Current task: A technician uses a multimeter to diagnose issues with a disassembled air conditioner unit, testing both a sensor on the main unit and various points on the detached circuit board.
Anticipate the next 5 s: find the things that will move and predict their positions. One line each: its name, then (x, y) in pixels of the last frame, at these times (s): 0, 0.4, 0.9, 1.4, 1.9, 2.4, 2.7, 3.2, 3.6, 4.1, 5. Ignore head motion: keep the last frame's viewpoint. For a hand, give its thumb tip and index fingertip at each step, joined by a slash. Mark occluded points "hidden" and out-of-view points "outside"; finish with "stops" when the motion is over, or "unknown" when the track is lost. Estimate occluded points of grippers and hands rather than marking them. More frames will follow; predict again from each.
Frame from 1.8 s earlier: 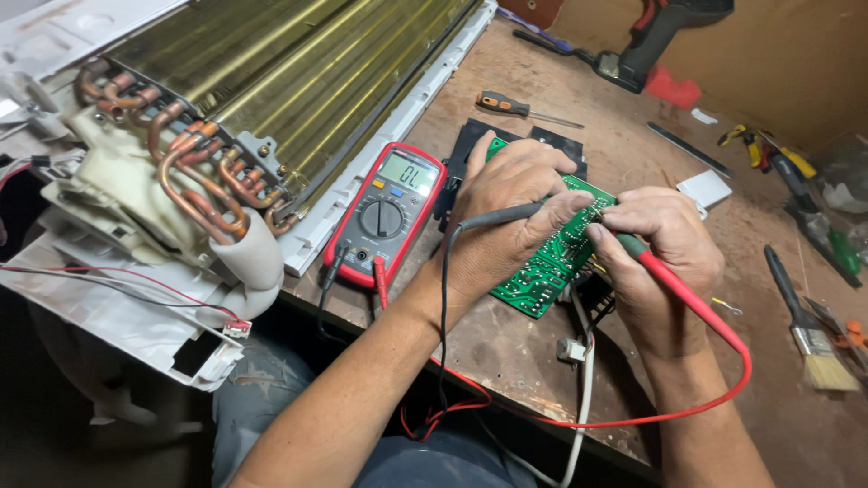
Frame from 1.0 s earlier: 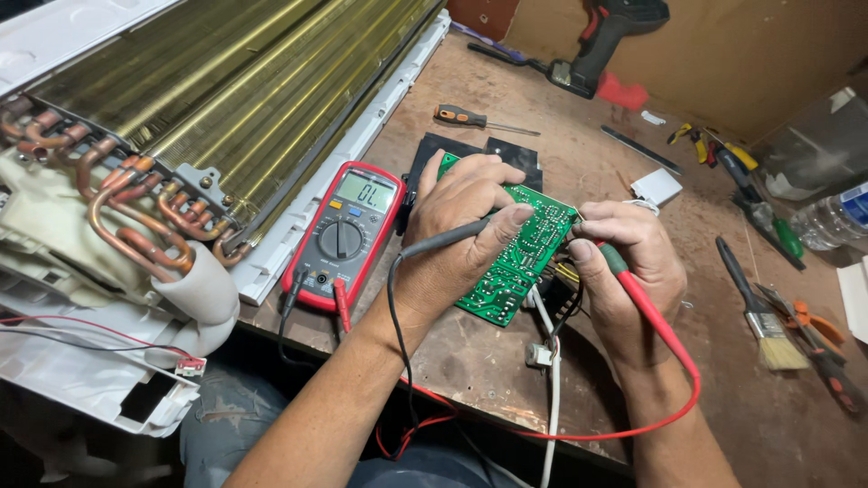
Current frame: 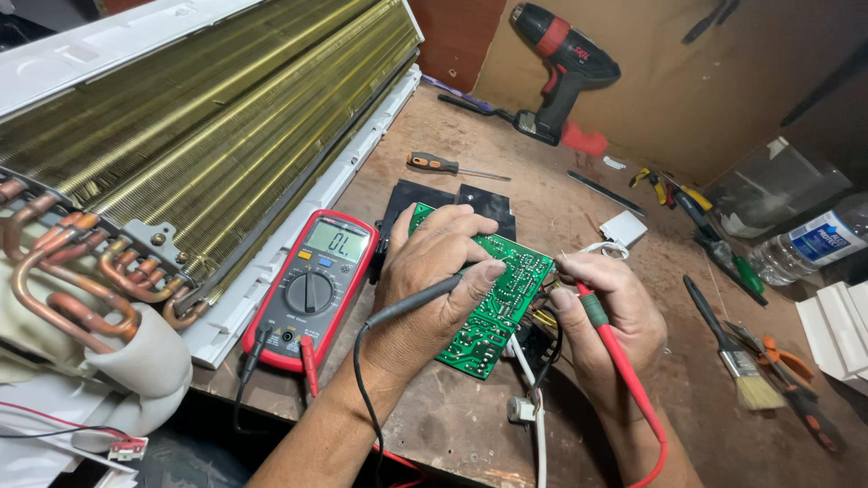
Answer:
red multimeter probe: (609, 339) (590, 348) (586, 343) (584, 341) (590, 339) (593, 339) (595, 338) (601, 338) (603, 336) stops
right hand: (557, 288)/(566, 268) (535, 305)/(545, 277) (530, 313)/(548, 291) (524, 312)/(541, 291) (521, 308)/(545, 284) (526, 308)/(547, 286) (529, 306)/(549, 286) (535, 304)/(551, 289) (538, 306)/(551, 289) (539, 310)/(550, 290) (541, 296)/(558, 285)

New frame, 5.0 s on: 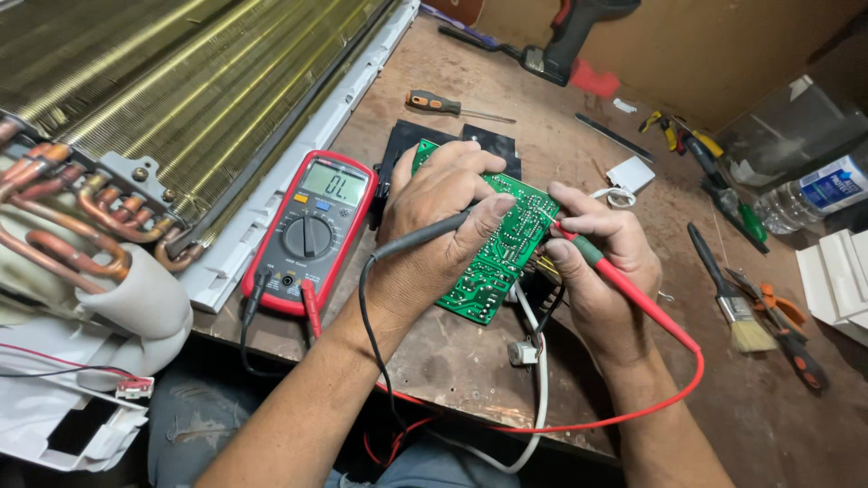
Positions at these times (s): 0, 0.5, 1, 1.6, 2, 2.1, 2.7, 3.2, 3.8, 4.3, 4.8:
black multimeter probe: (427, 233) (427, 231) (429, 234) (433, 232) (466, 323) (453, 359) (321, 329) (294, 332) (306, 302) (296, 299) (294, 298)
red multimeter probe: (616, 278) (613, 270) (616, 270) (618, 272) (621, 278) (617, 278) (610, 275) (604, 268) (595, 255) stops
left hand: (512, 201)/(494, 209) (513, 199)/(494, 207) (515, 200)/(497, 210) (519, 205)/(506, 199) (550, 284)/(529, 225) (523, 308)/(508, 255) (312, 257)/(305, 253) (299, 270)/(297, 254) (307, 243)/(301, 234) (295, 245)/(295, 226) (285, 253)/(288, 223)
right hand: (547, 238)/(565, 226) (549, 233)/(566, 223) (552, 234)/(569, 220) (549, 231)/(568, 221) (555, 233)/(573, 223) (551, 237)/(575, 225) (556, 244)/(578, 224) (563, 247)/(575, 227) (565, 249)/(573, 210) (567, 249)/(580, 228) (567, 245)/(578, 222)

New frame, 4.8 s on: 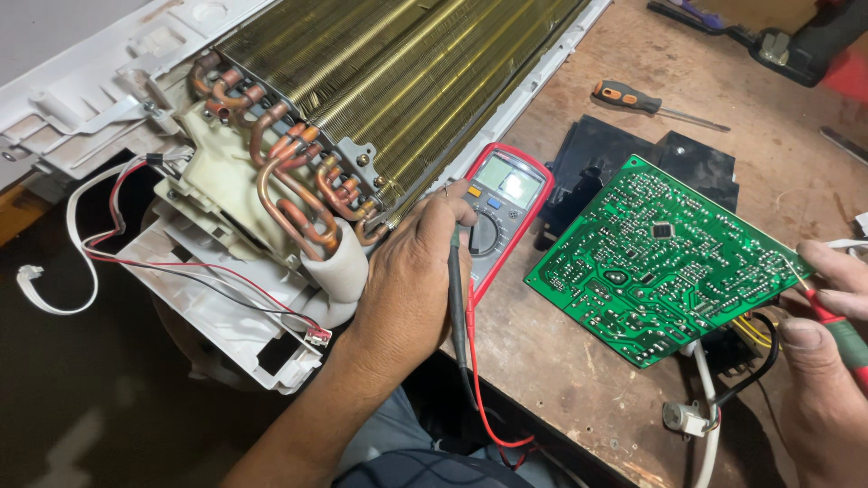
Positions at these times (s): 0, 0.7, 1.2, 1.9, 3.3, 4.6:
red multimeter probe: (846, 339) (846, 337) (844, 338) (844, 339) (850, 344) outside
left hand: (455, 249)/(467, 222) (453, 248)/(465, 222) (452, 244)/(464, 222) (452, 245)/(465, 224) (459, 250)/(473, 198) (465, 251)/(472, 209)

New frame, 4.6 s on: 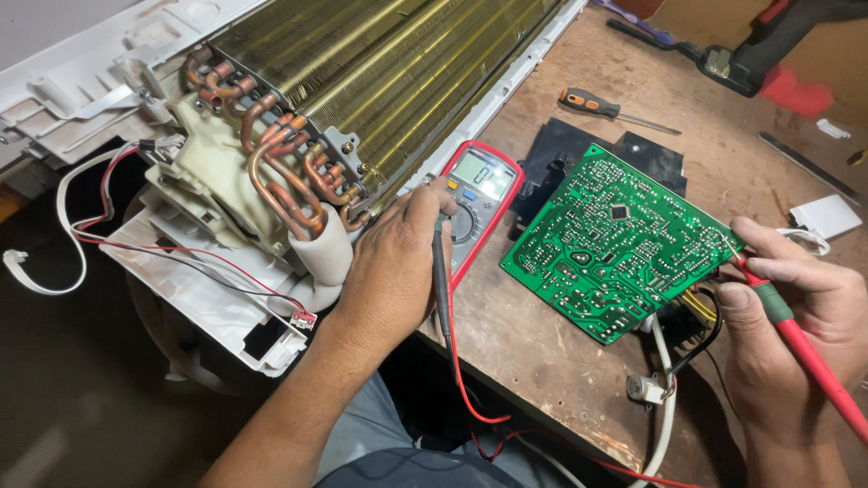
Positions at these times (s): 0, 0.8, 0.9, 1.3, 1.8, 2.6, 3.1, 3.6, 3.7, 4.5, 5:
green circuit board: (617, 240) (617, 243) (617, 239) (619, 240) (630, 242) (642, 254) (640, 254) (640, 256) (640, 256) (643, 272) (636, 271)
black multimeter probe: (441, 278) (441, 281) (440, 277) (449, 286) (542, 325) (520, 333) (526, 325) (527, 316) (526, 317) stops
red multimeter probe: (795, 336) (796, 341) (794, 336) (796, 340) (798, 340) (806, 341) (818, 352) (814, 350) (815, 352) (817, 360) (784, 336)
left hand: (442, 240)/(447, 199) (444, 240)/(447, 213) (444, 240)/(446, 215) (451, 235)/(454, 214) (568, 273)/(566, 250) (550, 278)/(546, 254) (559, 274)/(553, 250) (560, 272)/(557, 249) (561, 273)/(557, 249) (564, 282)/(561, 259) (568, 283)/(565, 261)
right hand: (728, 287)/(757, 265) (727, 284)/(763, 268) (725, 283)/(763, 268) (724, 283)/(761, 267) (725, 285)/(764, 266) (736, 282)/(774, 266) (748, 296)/(774, 280) (742, 295)/(773, 279) (743, 294)/(775, 278) (768, 283)/(785, 249) (748, 263)/(752, 245)

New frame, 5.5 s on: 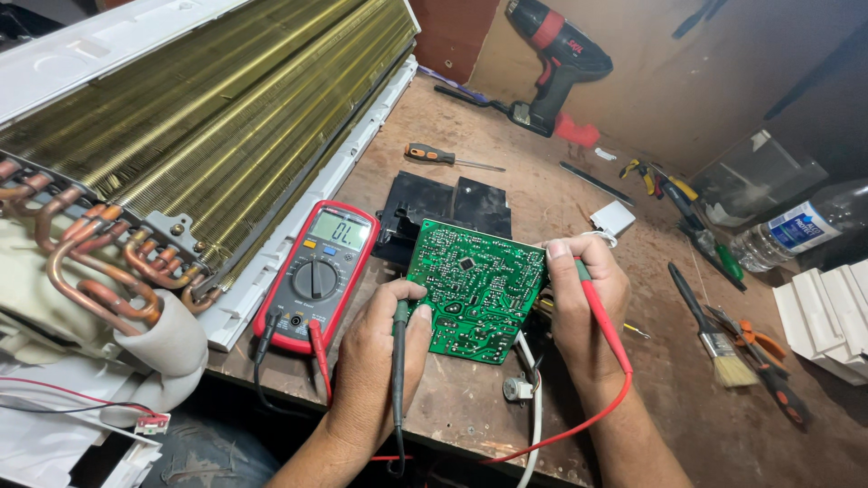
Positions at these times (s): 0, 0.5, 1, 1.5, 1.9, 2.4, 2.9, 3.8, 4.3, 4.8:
black multimeter probe: (399, 355) (400, 356) (399, 355) (397, 356) (398, 355) (398, 355) (424, 400) (280, 335) (308, 322) (330, 319)
red multimeter probe: (598, 309) (600, 312) (594, 313) (595, 314) (595, 314) (596, 313) (603, 316) (592, 294) (586, 280) (587, 283)
left hand: (424, 312)/(420, 293) (423, 313)/(419, 292) (424, 312)/(418, 292) (423, 311)/(418, 291) (423, 311)/(419, 290) (424, 310)/(419, 290) (436, 335)/(426, 299) (303, 273)/(301, 237) (330, 264)/(309, 227) (342, 272)/(317, 228)

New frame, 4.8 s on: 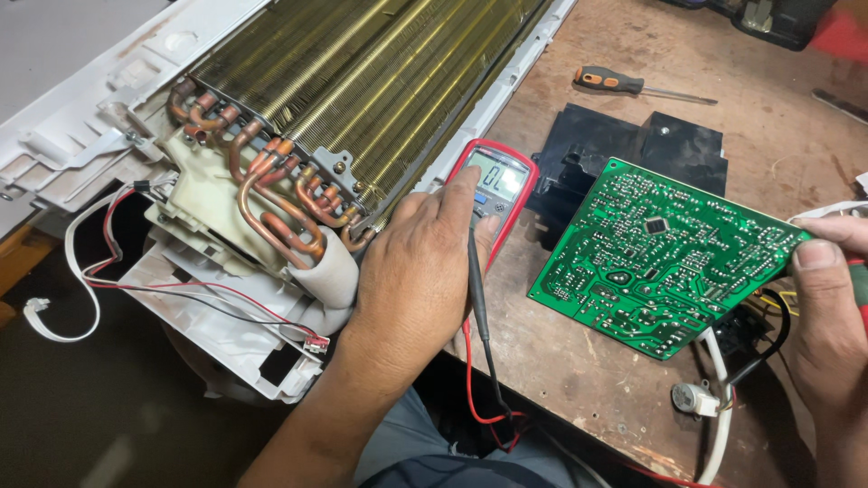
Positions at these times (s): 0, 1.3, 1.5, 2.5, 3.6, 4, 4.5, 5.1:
green circuit board: (658, 255) (663, 254) (664, 255) (663, 250) (665, 263) (668, 262) stops
black multimeter probe: (476, 278) (474, 282) (475, 283) (477, 282) (720, 259) (721, 286) (710, 275) (697, 266)
red multimeter probe: (860, 285) (861, 275) (863, 281) (859, 264) (867, 340) outside outside outside
left hand: (495, 227)/(473, 173) (484, 227)/(469, 169) (486, 225)/(470, 169) (484, 224)/(466, 170) (790, 223)/(813, 171) (795, 225)/(782, 210) (798, 220)/(793, 190) (786, 224)/(786, 194)
right hand: (818, 245)/(804, 226) (822, 245)/(804, 226) (823, 245)/(807, 228) (822, 240)/(802, 225) (806, 241)/(791, 224) (852, 248)/(841, 217) (803, 277)/(856, 261) (777, 268)/(812, 255)

